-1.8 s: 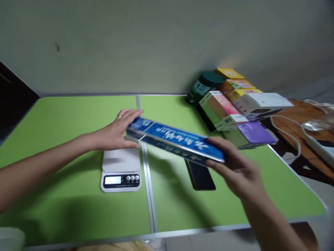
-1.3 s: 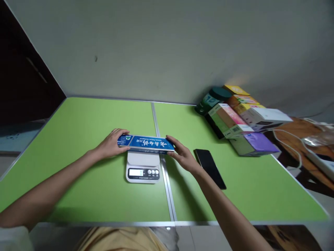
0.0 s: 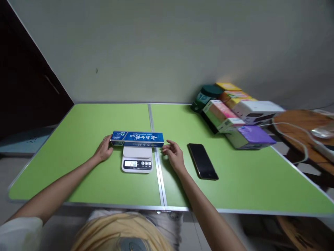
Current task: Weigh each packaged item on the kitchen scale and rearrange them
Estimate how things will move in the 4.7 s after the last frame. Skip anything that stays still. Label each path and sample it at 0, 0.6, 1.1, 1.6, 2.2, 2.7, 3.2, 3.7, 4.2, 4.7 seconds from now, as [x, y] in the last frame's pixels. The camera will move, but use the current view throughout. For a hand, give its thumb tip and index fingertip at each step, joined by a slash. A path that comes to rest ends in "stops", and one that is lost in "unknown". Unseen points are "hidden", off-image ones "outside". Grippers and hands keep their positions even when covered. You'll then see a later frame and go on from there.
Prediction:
blue toothpaste box: [137, 139] [137, 139] [137, 133] [104, 108] [99, 105] [99, 104] [96, 103] stops
pink toothpaste box: [225, 112] [225, 112] [225, 112] [225, 112] [225, 112] [225, 112] [225, 112] [225, 112] [229, 111] [154, 135]
left hand: [113, 148]/[116, 135] [114, 147]/[114, 133] [112, 136]/[112, 127] [88, 110]/[86, 107] [85, 106]/[81, 102] [85, 106]/[80, 101] [106, 116]/[105, 109] [179, 125]/[185, 120] [201, 130]/[210, 125] [137, 139]/[140, 121]
right hand: [166, 150]/[167, 141] [165, 148]/[167, 139] [152, 134]/[153, 126] [113, 110]/[114, 103] [109, 106]/[109, 100] [108, 106]/[109, 99] [111, 114]/[110, 111] [192, 120]/[189, 117] [235, 121]/[245, 120] [176, 138]/[177, 133]

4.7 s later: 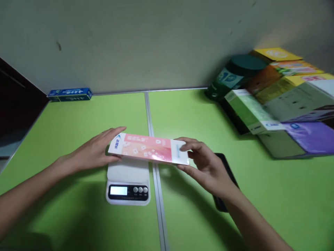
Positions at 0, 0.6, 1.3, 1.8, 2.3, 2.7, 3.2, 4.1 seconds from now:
pink toothpaste box: [148, 148] [132, 156] [130, 147] [76, 96] [75, 92] [74, 93] [69, 93] [69, 93]
light green toothpaste box: [250, 112] [250, 112] [250, 112] [250, 112] [250, 112] [250, 112] [250, 112] [262, 107]
left hand: [121, 158]/[126, 128] [102, 169]/[104, 139] [98, 155]/[103, 139] [63, 102]/[54, 97] [63, 99]/[56, 94] [58, 102]/[48, 96] [96, 107]/[99, 94] [225, 143]/[237, 141]
right hand: [181, 163]/[184, 152] [167, 165]/[169, 149] [146, 154]/[142, 139] [83, 101]/[83, 92] [81, 95]/[80, 87] [82, 96]/[84, 86] [161, 126]/[157, 126] [267, 123]/[285, 116]

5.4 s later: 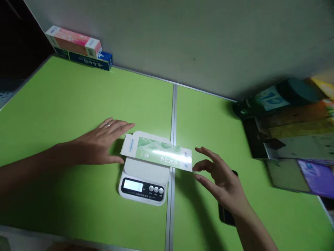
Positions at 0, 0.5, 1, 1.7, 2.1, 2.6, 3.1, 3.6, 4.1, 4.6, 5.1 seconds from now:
light green toothpaste box: [158, 152] [157, 152] [128, 97] [69, 28] [73, 34] [72, 34] [71, 33] [66, 30] [67, 33] stops
silver and black toothpaste box: [261, 136] [261, 136] [261, 136] [261, 136] [261, 136] [261, 136] [261, 136] [261, 136] [261, 136] [261, 136] [276, 139]
left hand: [122, 162]/[134, 126] [123, 159]/[133, 135] [97, 97]/[98, 81] [64, 52]/[43, 43] [67, 47]/[48, 36] [70, 45]/[50, 36] [71, 44]/[51, 35] [89, 56]/[82, 45] [89, 57]/[81, 48] [126, 81]/[137, 65] [240, 155]/[249, 158]
right hand: [194, 173]/[199, 149] [180, 170]/[183, 145] [145, 115]/[152, 101] [89, 47]/[93, 32] [89, 46]/[92, 33] [87, 49]/[91, 35] [93, 56]/[93, 36] [89, 53]/[91, 33] [115, 92]/[115, 93] [210, 146]/[202, 143] [279, 158]/[289, 152]

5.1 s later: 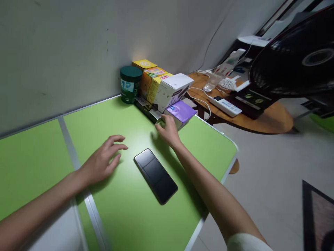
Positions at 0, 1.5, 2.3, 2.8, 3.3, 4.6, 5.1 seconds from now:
silver and black toothpaste box: [149, 112] [41, 242] outside outside outside outside outside
left hand: [119, 154]/[127, 150] outside outside outside outside outside outside
right hand: [156, 124]/[158, 115] [80, 225]/[63, 194] [11, 199]/[10, 181] outside outside outside [53, 230]/[29, 241]

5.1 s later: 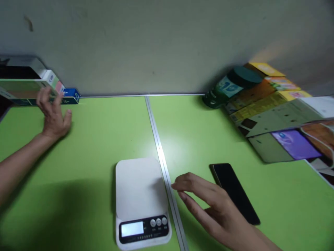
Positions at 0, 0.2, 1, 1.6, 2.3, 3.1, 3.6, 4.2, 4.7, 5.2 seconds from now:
purple tissue pack: [284, 145] [284, 145] [290, 144] [284, 157] [149, 183] [150, 185] [112, 158] [93, 105] [94, 98] [90, 97]
left hand: [71, 112]/[62, 94] [133, 143]/[156, 137] [261, 191]/[268, 185] [275, 170]/[247, 152] [121, 176]/[125, 156] [134, 229]/[119, 164] [92, 183]/[75, 148] [90, 124]/[72, 107] [93, 118]/[80, 99] [96, 120]/[89, 102]
right hand: [182, 193]/[170, 191] [198, 205]/[180, 195] [285, 150]/[325, 135] [296, 165]/[308, 149] [165, 220]/[163, 182] [167, 210]/[166, 155] [123, 175]/[113, 141] [92, 119]/[96, 93] [93, 109]/[102, 89] [104, 117]/[106, 111]

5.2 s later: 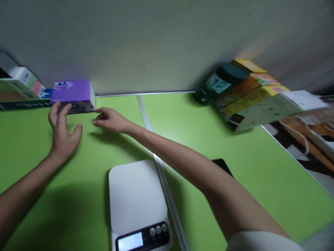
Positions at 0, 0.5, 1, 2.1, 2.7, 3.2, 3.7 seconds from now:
dark green lidded jar: [218, 84] [218, 84] [223, 80] [162, 206] [152, 199] [126, 194] outside
left hand: [83, 124]/[74, 104] [195, 165]/[203, 143] [193, 110]/[189, 98] outside/[146, 173] outside/[115, 161] outside/[77, 153] outside
right hand: [93, 120]/[95, 113] [201, 145]/[191, 140] [204, 93]/[220, 84] outside/[134, 192] outside/[182, 161] unknown

